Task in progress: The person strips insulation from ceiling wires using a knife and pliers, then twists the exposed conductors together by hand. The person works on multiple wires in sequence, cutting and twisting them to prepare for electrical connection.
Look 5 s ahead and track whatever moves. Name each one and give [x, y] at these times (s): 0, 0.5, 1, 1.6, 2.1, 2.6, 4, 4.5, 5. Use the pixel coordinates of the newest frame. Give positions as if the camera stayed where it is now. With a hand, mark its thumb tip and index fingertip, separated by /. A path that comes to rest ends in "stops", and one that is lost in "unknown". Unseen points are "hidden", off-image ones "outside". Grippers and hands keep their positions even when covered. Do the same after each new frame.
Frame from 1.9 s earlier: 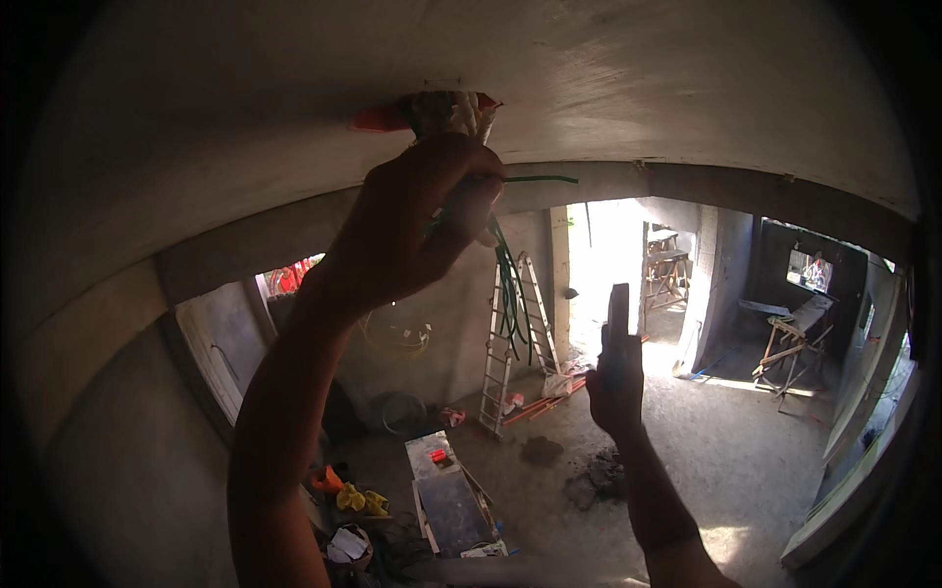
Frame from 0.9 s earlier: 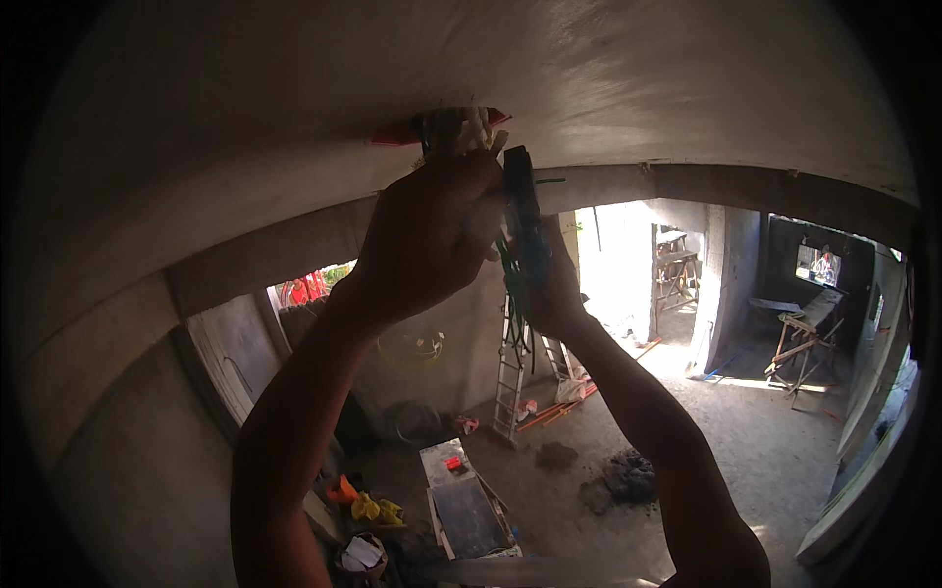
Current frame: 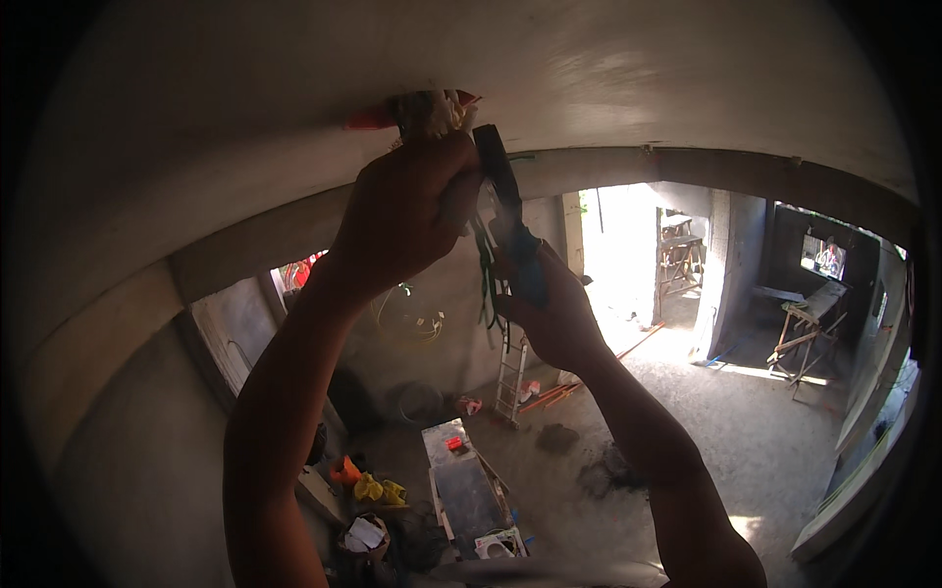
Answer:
blue-handled pliers: [508, 213] [485, 224] [506, 220] [504, 190] [508, 179] [507, 234] [502, 229] [522, 236] [577, 464]
pair of green wires: [511, 159] [457, 169] [484, 169] [472, 174] [508, 155] [501, 168] [466, 167] [470, 179] [447, 179]
left hand: [476, 164]/[472, 162] [487, 212]/[449, 187] [488, 190]/[478, 174] [456, 198]/[467, 176] [464, 177]/[467, 174] [460, 183]/[458, 173] [500, 201]/[445, 182] [511, 201]/[439, 180] [430, 198]/[435, 179]
right hand: [501, 308]/[502, 263] [478, 325]/[471, 280] [501, 293]/[496, 255] [521, 190]/[523, 156] [520, 218]/[512, 188] [515, 341]/[508, 286] [477, 313]/[470, 268] [478, 305]/[487, 254] [560, 491]/[560, 486]

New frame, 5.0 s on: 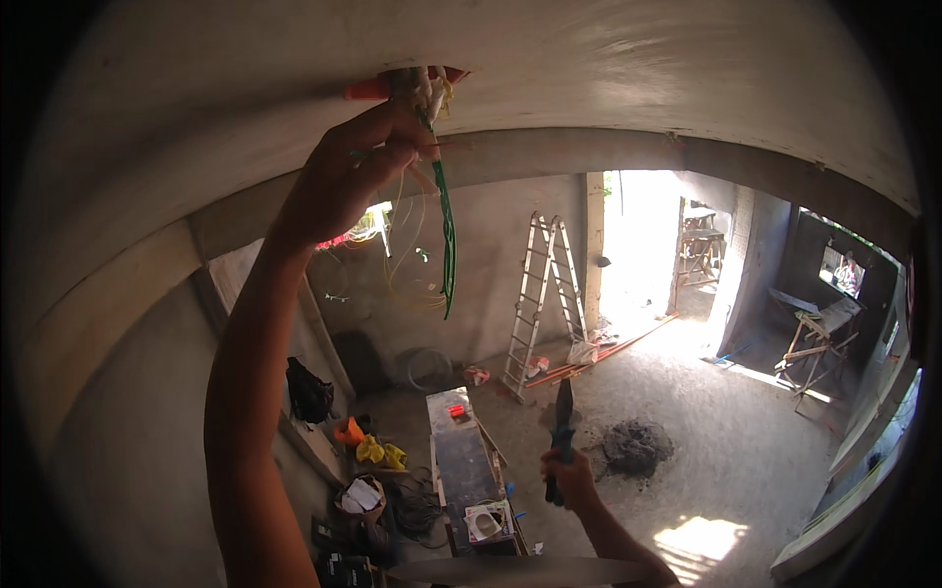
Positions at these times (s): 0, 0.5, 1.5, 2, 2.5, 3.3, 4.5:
blue-handled pliers: [562, 438] [629, 351] [634, 122] [629, 127] [619, 122] [622, 123] [552, 507]
pair of green wires: [436, 147] [412, 147] [504, 139] [481, 140] [482, 144] [486, 135] [501, 163]
left hand: [418, 163]/[425, 146] [388, 166]/[413, 141] [472, 154]/[481, 139] [444, 149]/[457, 132] [453, 149]/[462, 137] [461, 146]/[461, 134] [474, 155]/[471, 151]
right hand: [543, 463]/[544, 458] [577, 383]/[588, 367] [516, 151]/[527, 141] [507, 154]/[513, 148] [500, 152]/[514, 140] [505, 143]/[519, 136] [538, 515]/[535, 512]

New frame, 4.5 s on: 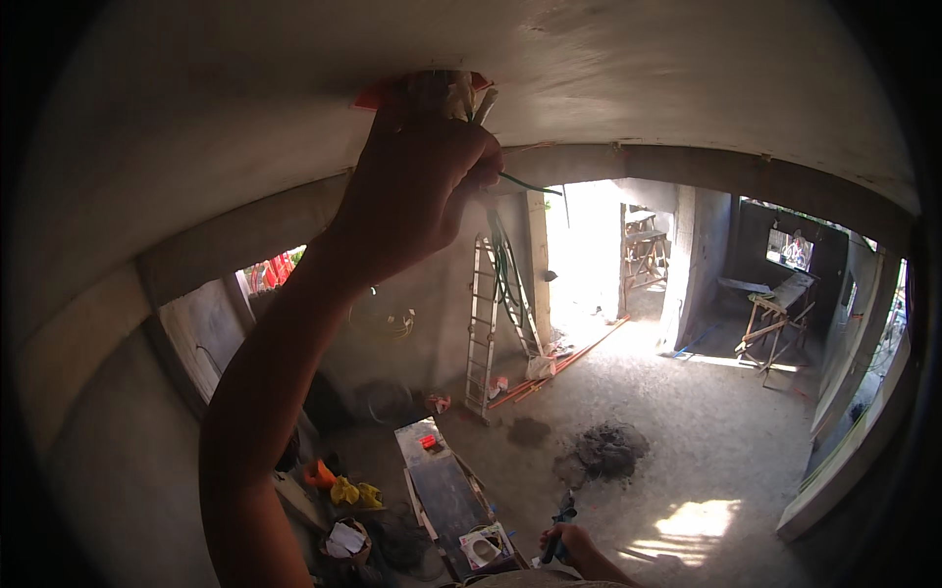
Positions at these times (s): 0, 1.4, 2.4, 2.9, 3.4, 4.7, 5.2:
blue-handled pliers: [561, 522] [518, 225] [515, 218] [504, 214] [522, 219] [619, 501] [620, 530]
pair of green wires: [518, 181] [526, 161] [520, 150] [475, 151] [493, 156] [435, 167] [435, 167]
left hand: [488, 173]/[485, 168] [486, 165]/[479, 160] [480, 162]/[470, 155] [504, 204]/[465, 142] [519, 199]/[473, 130] [349, 425]/[293, 376] outside
right hand: [549, 532]/[545, 529] [502, 300]/[493, 262] [501, 303]/[495, 262] [487, 311]/[486, 254] [489, 308]/[486, 249] [619, 522]/[623, 511] outside

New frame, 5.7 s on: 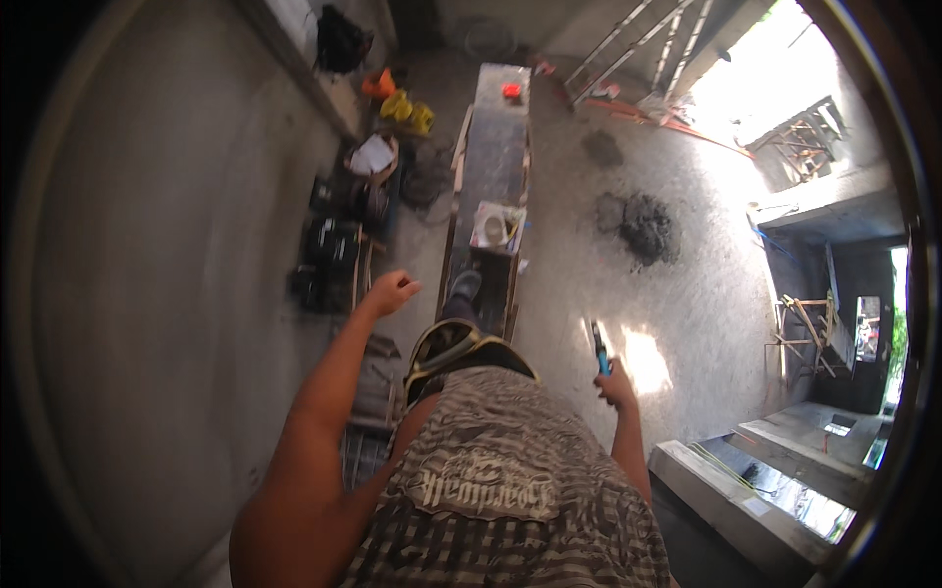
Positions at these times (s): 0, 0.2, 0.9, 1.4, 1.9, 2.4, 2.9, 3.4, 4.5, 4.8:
blue-handled pliers: [601, 351] [568, 325] [502, 348] [473, 348] [460, 359] hidden hidden hidden hidden hidden
small roll of tape: hidden hidden [441, 344] [428, 342] [417, 340] [406, 338] [394, 286] hidden hidden hidden
left hand: [418, 291]/[408, 294] [432, 342]/[420, 336] [435, 338]/[438, 329] [424, 356]/[418, 347] [432, 372]/[412, 358] [421, 368]/[408, 354] [405, 295]/[397, 281] unknown
right hand: [595, 380]/[606, 366] [583, 361]/[586, 337] [530, 368]/[520, 352] [501, 359]/[495, 354] [483, 366]/[484, 361] [455, 379]/[451, 369] [459, 329]/[457, 305] unknown

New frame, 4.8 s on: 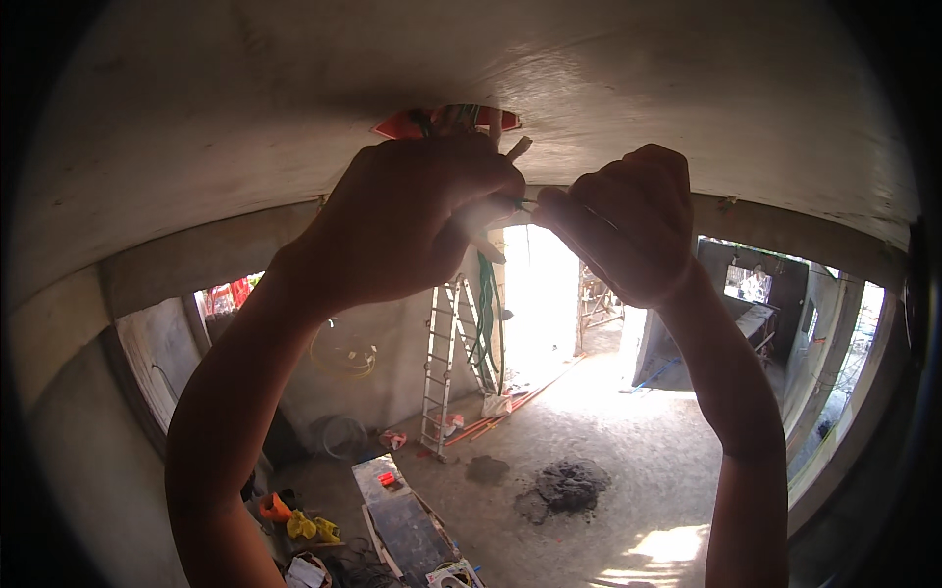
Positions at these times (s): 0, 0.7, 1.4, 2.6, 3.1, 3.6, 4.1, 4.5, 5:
pair of green wires: [525, 204] [528, 196] [528, 200] [525, 214] [516, 224] [522, 225] [518, 224] [533, 208] [534, 222]
left hand: [459, 217]/[503, 193] [497, 197]/[505, 188] [493, 199]/[508, 190] [487, 215]/[502, 204] [491, 214]/[497, 208] [481, 220]/[495, 210] [485, 219]/[497, 208] [494, 207]/[506, 193] [488, 215]/[499, 203]
right hand: [548, 226]/[550, 199] [543, 221]/[549, 202] [542, 219]/[550, 205] [545, 221]/[545, 199] [540, 227]/[541, 223] [555, 238]/[564, 203] [548, 236]/[539, 239] [537, 224]/[550, 211] [553, 256]/[556, 220]

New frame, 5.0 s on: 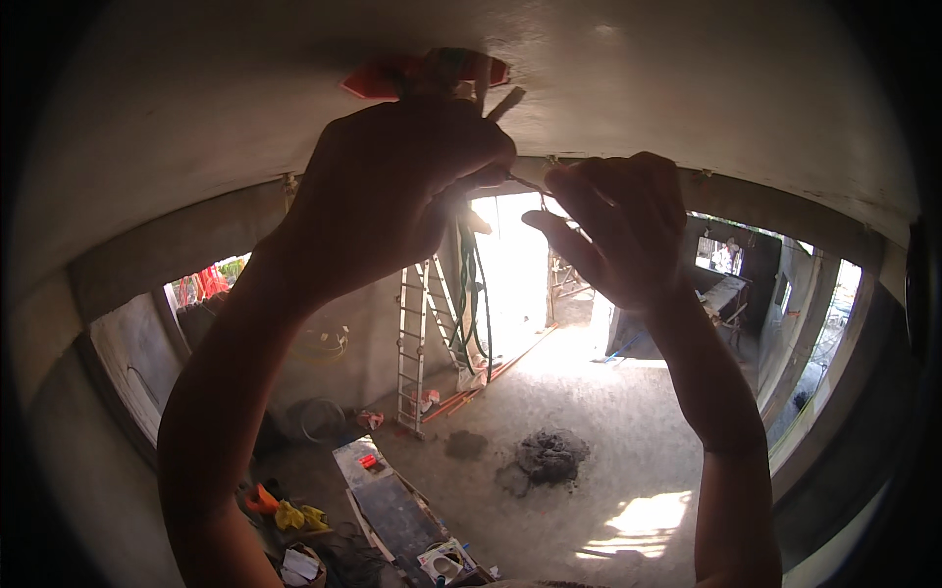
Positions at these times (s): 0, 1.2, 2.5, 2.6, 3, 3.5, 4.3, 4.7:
blue-handled pliers: hidden hidden outside outside outside outside [645, 407] [648, 266]
pair of green wires: [523, 181] [506, 178] hidden hidden hidden hidden [442, 172] [492, 196]
small roll of tape: hidden hidden hidden hidden outside hidden hidden [372, 117]
left hand: [469, 175]/[482, 161] [461, 178]/[470, 156] outside outside/[389, 585] outside outside [299, 357]/[303, 329] [455, 205]/[475, 181]
right hand: [539, 221]/[546, 179] [558, 180]/[545, 206] [592, 576]/[588, 566] [582, 555]/[577, 544] outside outside [642, 436]/[642, 415] [676, 306]/[673, 275]

